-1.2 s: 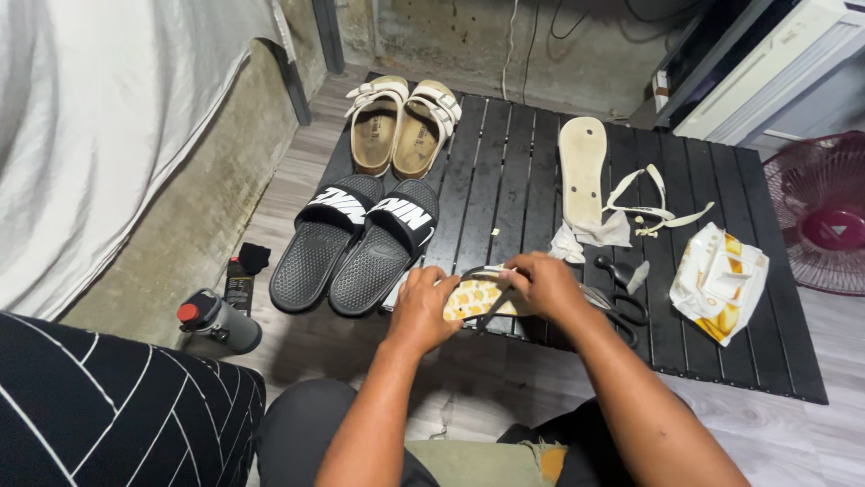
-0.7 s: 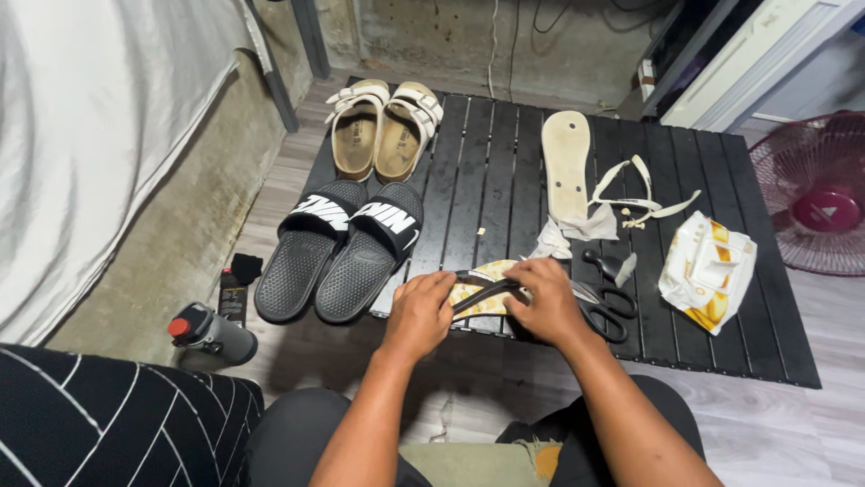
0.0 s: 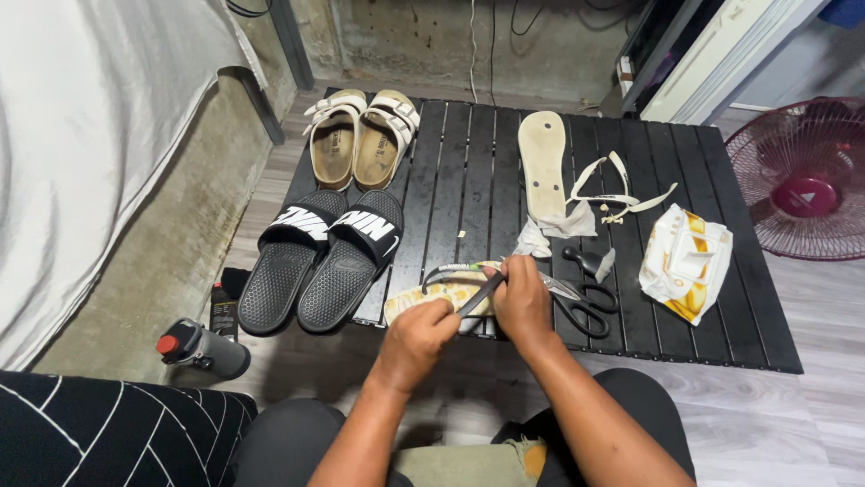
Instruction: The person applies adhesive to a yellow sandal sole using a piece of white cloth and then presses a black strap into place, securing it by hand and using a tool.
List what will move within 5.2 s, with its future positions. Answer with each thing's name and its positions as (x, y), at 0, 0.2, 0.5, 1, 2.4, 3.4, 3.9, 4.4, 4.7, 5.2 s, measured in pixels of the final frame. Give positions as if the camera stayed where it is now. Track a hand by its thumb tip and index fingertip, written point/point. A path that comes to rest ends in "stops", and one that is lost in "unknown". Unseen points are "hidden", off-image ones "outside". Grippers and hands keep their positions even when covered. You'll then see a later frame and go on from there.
black-handled scissors: (577, 300) (577, 300) (577, 300) (577, 300) (577, 300) (577, 300) (577, 300) (550, 283) (554, 286) (443, 317)
left hand: (448, 331)/(447, 326) (463, 337)/(454, 324) (443, 321)/(439, 312) (441, 315)/(437, 303) (438, 315)/(431, 310) (435, 319)/(391, 303) (427, 330)/(399, 303) (423, 311)/(378, 285) (424, 311)/(382, 276) (425, 309)/(393, 277)
right hand: (488, 271)/(506, 273) (485, 264)/(506, 268) (484, 279)/(494, 265) (509, 280)/(508, 272) (447, 330)/(452, 306) (457, 304)/(454, 287) (462, 314)/(456, 285) (548, 286)/(554, 267) (553, 285)/(555, 264) (434, 328)/(444, 314)

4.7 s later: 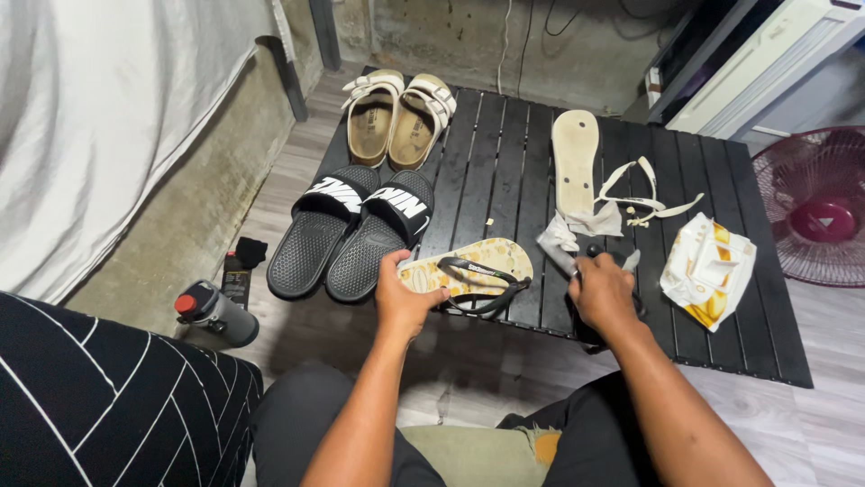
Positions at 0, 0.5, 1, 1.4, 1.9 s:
black-handled scissors: (577, 280) (475, 295) (490, 275) (476, 281) (466, 290)
left hand: (447, 293)/(409, 255) (449, 291)/(419, 256) (448, 280)/(434, 253) (443, 270)/(438, 254) (445, 272)/(417, 251)
right hand: (574, 281)/(577, 260) (459, 309)/(469, 297) (472, 282)/(483, 274) (471, 290)/(475, 276) (467, 292)/(463, 277)

